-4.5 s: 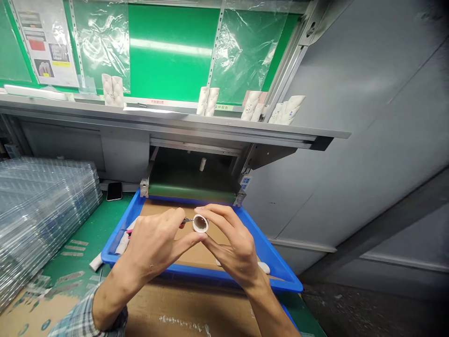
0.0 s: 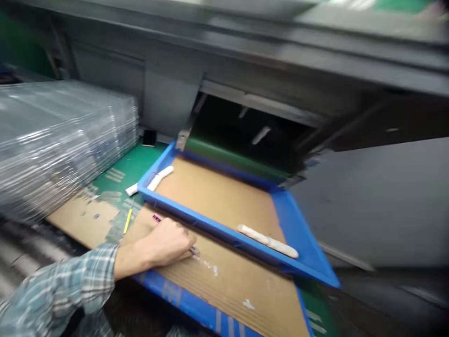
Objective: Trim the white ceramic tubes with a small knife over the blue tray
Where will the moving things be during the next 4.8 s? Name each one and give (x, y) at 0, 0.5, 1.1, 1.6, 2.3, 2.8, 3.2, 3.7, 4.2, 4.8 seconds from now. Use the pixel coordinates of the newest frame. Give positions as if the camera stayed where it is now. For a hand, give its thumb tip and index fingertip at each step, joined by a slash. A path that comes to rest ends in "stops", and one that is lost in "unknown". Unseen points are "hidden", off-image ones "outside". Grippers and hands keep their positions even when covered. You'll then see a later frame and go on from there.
small pink craft knife: (159, 219) (168, 216) (187, 211) (227, 183) (221, 183) (227, 184) (230, 188) (228, 187) (228, 183) (248, 170)
white ceramic tube: (261, 136) (265, 131) (243, 172) (260, 187) (253, 185) (253, 183) (257, 185) (255, 185) (253, 181) (259, 182)

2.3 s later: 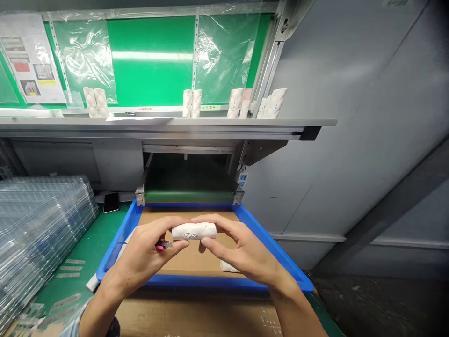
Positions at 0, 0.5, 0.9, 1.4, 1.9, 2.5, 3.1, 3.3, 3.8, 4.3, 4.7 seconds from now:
small pink craft knife: (162, 246) (163, 248) (164, 253) (163, 252) (163, 246) (174, 228) (117, 242) (116, 242) (114, 241) (161, 232) (157, 235)
left hand: (185, 240)/(188, 226) (184, 239)/(186, 222) (185, 241)/(187, 222) (184, 240)/(186, 223) (186, 240)/(185, 216) (183, 235)/(178, 220) (187, 234)/(180, 220) (187, 236)/(181, 220) (187, 238)/(181, 220) (180, 230)/(181, 223) (181, 233)/(181, 223)
right hand: (200, 239)/(190, 224) (208, 240)/(189, 222) (209, 240)/(190, 224) (211, 240)/(190, 225) (204, 239)/(190, 220) (201, 232)/(192, 222) (203, 235)/(194, 224) (203, 235)/(194, 225) (201, 238)/(192, 228) (201, 240)/(191, 227) (197, 237)/(193, 209)

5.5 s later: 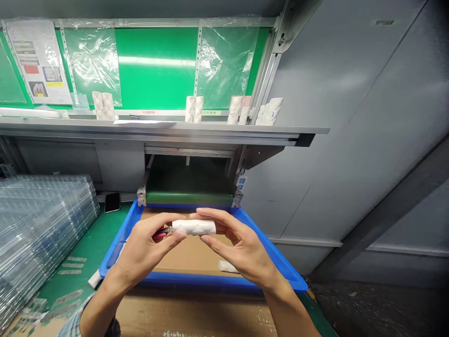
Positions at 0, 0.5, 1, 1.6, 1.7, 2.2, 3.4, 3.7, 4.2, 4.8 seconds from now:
small pink craft knife: (162, 234) (162, 233) (164, 240) (175, 229) (178, 233) (178, 235) (175, 233) (177, 233) (179, 234) (181, 239)
white ceramic tube: (194, 227) (194, 229) (187, 231) (194, 232) (192, 234) (191, 238) (189, 232) (189, 232) (191, 234) (192, 235)
left hand: (184, 231)/(186, 222) (185, 234)/(186, 220) (185, 236)/(183, 226) (185, 235)/(176, 238) (192, 243)/(178, 239) (194, 245)/(175, 241) (189, 238)/(171, 243) (188, 237)/(172, 243) (189, 239)/(172, 247) (190, 241)/(176, 252)
right hand: (201, 236)/(197, 212) (200, 239)/(198, 211) (191, 240)/(188, 224) (194, 236)/(189, 222) (193, 239)/(187, 224) (195, 242)/(183, 227) (192, 241)/(184, 223) (193, 237)/(185, 222) (193, 234)/(192, 227) (195, 234)/(197, 229)

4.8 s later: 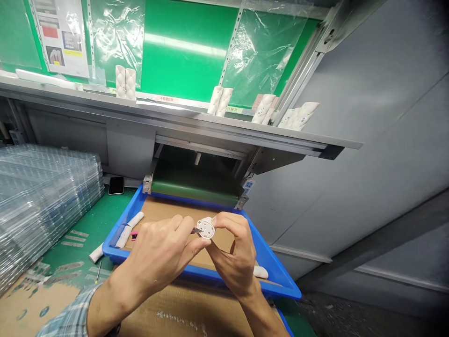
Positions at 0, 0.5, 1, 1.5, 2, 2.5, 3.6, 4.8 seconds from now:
small pink craft knife: (194, 230) (134, 223) (196, 221) (196, 222) (197, 224) (196, 223) (194, 219) (178, 217)
left hand: (205, 234)/(185, 242) (193, 221)/(194, 215) (194, 224)/(203, 212) (193, 226)/(204, 215) (193, 224)/(203, 215) (194, 227)/(204, 216) (193, 223)/(196, 217) (187, 218)/(184, 218)
right hand: (206, 227)/(212, 224) (203, 225)/(209, 216) (204, 227)/(205, 212) (204, 228)/(204, 214) (205, 228)/(205, 214) (205, 228)/(206, 215) stops

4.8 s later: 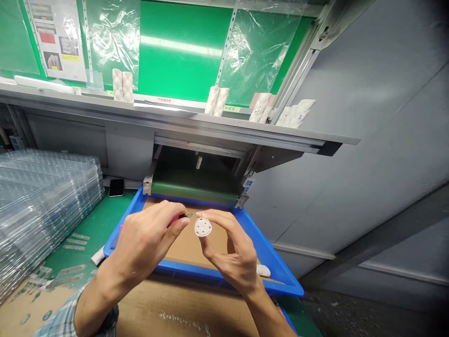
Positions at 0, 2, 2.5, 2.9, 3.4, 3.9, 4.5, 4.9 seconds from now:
small pink craft knife: (177, 218) hidden hidden (183, 228) (206, 201) (204, 202) (202, 203) (182, 232)
white ceramic tube: (203, 227) outside hidden hidden hidden hidden hidden hidden
white ceramic tube: (199, 162) (199, 162) (199, 162) (199, 162) (199, 162) (198, 162) (210, 204) (208, 233)
right hand: (201, 231)/(202, 217) outside outside unknown

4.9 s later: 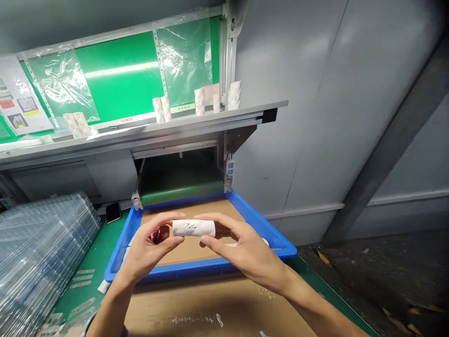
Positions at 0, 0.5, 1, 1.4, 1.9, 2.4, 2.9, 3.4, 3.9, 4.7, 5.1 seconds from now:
small pink craft knife: (157, 235) (153, 241) (154, 242) (154, 239) (156, 240) (156, 241) (154, 241) (154, 241) (154, 240) (156, 224) (169, 232)
white ceramic tube: (194, 227) (182, 232) (181, 233) (181, 230) (181, 231) (180, 230) (180, 231) (179, 231) (179, 231) (183, 227) (187, 232)
left hand: (184, 238)/(183, 219) (170, 241)/(175, 236) (171, 240)/(174, 241) (172, 237)/(177, 233) (172, 236)/(176, 235) (173, 236)/(175, 233) (172, 235)/(175, 234) (171, 236)/(174, 227) (170, 234)/(171, 229) (166, 228)/(163, 218) (176, 235)/(167, 242)
right hand: (202, 241)/(195, 219) (186, 237)/(179, 225) (189, 238)/(179, 224) (186, 236)/(180, 223) (187, 236)/(180, 223) (186, 236)/(179, 218) (185, 237)/(179, 220) (185, 239)/(179, 217) (185, 237)/(177, 224) (185, 234)/(180, 222) (191, 238)/(177, 225)

